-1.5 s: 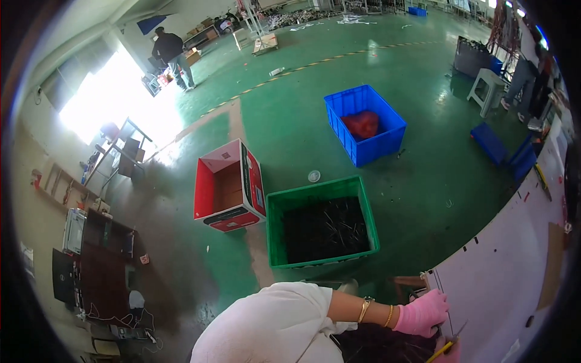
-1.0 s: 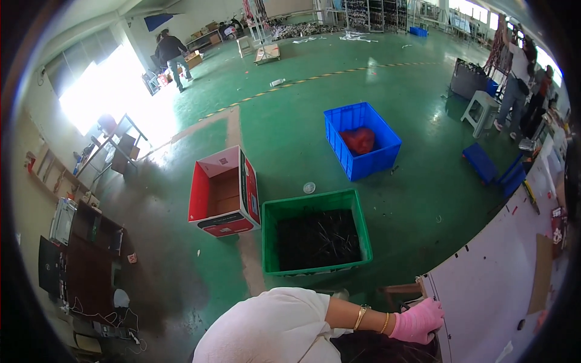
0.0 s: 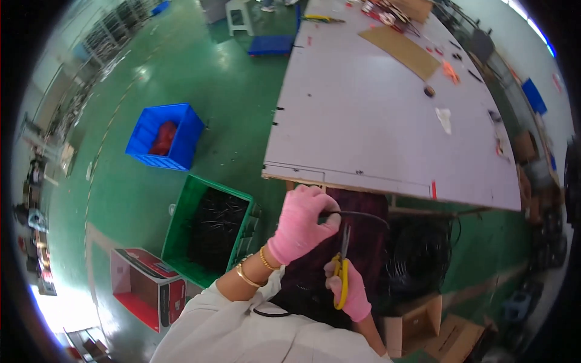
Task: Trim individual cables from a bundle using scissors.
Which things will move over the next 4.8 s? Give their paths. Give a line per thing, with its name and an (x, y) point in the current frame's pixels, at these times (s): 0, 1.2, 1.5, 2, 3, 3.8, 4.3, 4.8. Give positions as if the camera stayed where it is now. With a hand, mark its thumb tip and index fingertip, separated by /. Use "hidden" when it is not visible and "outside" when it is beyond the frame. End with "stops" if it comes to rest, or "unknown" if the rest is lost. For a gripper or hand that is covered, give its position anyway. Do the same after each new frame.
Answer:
yellow-handled scissors: (342, 262) (333, 266) (333, 266) (334, 267) (382, 264) (318, 193) (331, 200) (351, 190)
long black cable: (356, 214) (357, 223) (357, 223) (359, 225) (362, 216) (305, 196) (317, 199) (311, 186)
short black cable piece: hidden hidden hidden (325, 224) (323, 210) hidden hidden hidden
left hand: (333, 216)/(332, 213) (324, 223)/(328, 219) (324, 223)/(328, 220) (328, 230)/(342, 206) (331, 229)/(349, 220) (299, 201)/(298, 186) (310, 203)/(309, 190) (295, 187)/(304, 190)
right hand: (325, 279)/(329, 270) (314, 276)/(320, 272) (314, 277)/(320, 274) (317, 273)/(323, 276) (354, 256)/(362, 255) (309, 203)/(327, 196) (318, 211)/(327, 202) (335, 200)/(347, 195)

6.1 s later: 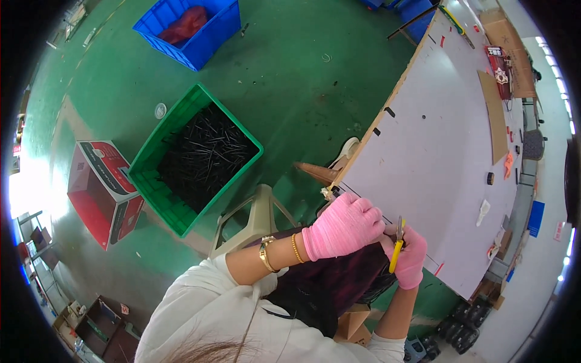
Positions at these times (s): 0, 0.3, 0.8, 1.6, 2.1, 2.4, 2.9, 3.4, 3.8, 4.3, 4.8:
yellow-handled scissors: (399, 242) (401, 241) (397, 241) (390, 216) (384, 211) (381, 208) (404, 264) (336, 277) (334, 275) (334, 284) (382, 302)
long black cable: (385, 233) (388, 232) (386, 233) (375, 226) (375, 225) (372, 223) (381, 240) (389, 263) (389, 265) (400, 274) (400, 276)
left hand: (372, 237)/(371, 227) (374, 236)/(373, 227) (371, 233)/(372, 227) (366, 220)/(368, 217) (369, 226)/(377, 221) (368, 224)/(375, 218) (360, 229)/(366, 228) (357, 251)/(362, 251) (358, 255)/(362, 253) (361, 268)/(383, 267) (363, 273)/(381, 270)
right hand: (382, 238)/(388, 233) (383, 237)/(388, 233) (382, 236)/(390, 232) (388, 227)/(398, 228) (388, 227)/(392, 225) (383, 226)/(389, 225) (386, 255)/(392, 256) (330, 274)/(322, 276) (316, 276)/(321, 277) (317, 286)/(322, 288) (365, 285)/(374, 285)

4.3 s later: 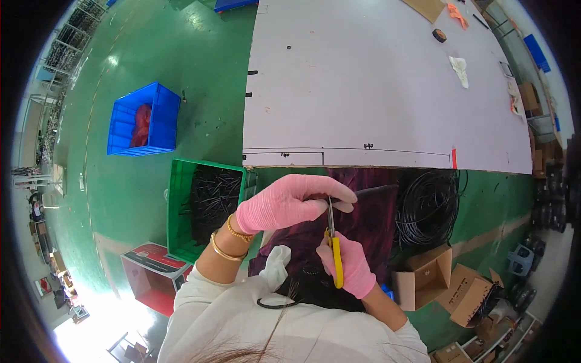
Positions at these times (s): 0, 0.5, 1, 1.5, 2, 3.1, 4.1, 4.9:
yellow-handled scissors: (333, 240) (392, 233) (353, 181) (317, 154) (317, 153) (324, 152) (339, 148) (329, 148)
long black cable: (372, 190) (369, 192) (312, 174) (306, 161) (310, 161) (311, 167) (317, 164) (321, 163)
short black cable piece: (318, 198) (325, 203) (182, 214) hidden hidden hidden hidden hidden
left hand: (315, 207)/(344, 194) (312, 211)/(343, 198) (235, 200)/(232, 183) (303, 177)/(300, 168) (308, 177)/(303, 168) (295, 177)/(299, 168) (290, 173)/(297, 163) (315, 168)/(316, 158)
right hand: (313, 250)/(324, 250) (357, 224)/(369, 220) (337, 184)/(354, 180) (308, 167)/(325, 159) (311, 167)/(320, 154) (317, 167)/(337, 157) (338, 156)/(356, 152) (332, 157)/(348, 153)

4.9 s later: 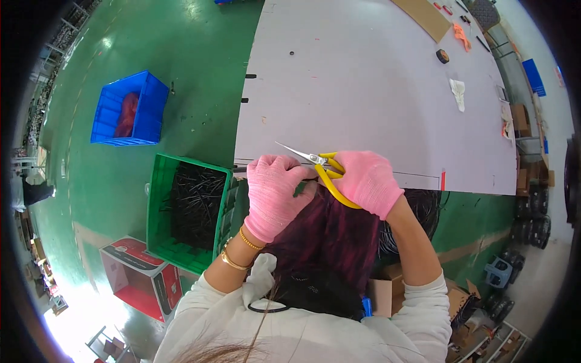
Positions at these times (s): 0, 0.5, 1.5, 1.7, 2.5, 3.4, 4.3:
yellow-handled scissors: (322, 163) (349, 237) (318, 238) (330, 245) hidden (363, 172) (313, 166)
long black cable: (313, 179) (338, 189) (349, 199) (341, 194) hidden (326, 163) (310, 177)
left hand: (307, 183)/(309, 174) (299, 192)/(299, 186) (305, 206)/(304, 202) (321, 214)/(325, 188) (332, 224)/(350, 216) (273, 204)/(272, 196) (304, 188)/(300, 177)
right hand: (325, 174)/(341, 169) (329, 240)/(338, 239) (303, 242)/(304, 244) (323, 237)/(319, 244) (356, 233)/(367, 214) (346, 168)/(354, 166) (306, 179)/(316, 167)

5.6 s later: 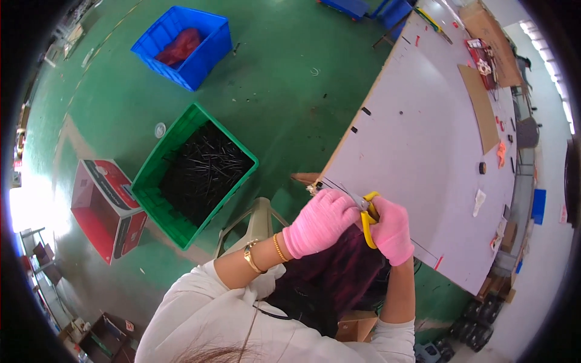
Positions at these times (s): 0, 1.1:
right hand: (356, 215)/(368, 210) (376, 219)/(383, 219)

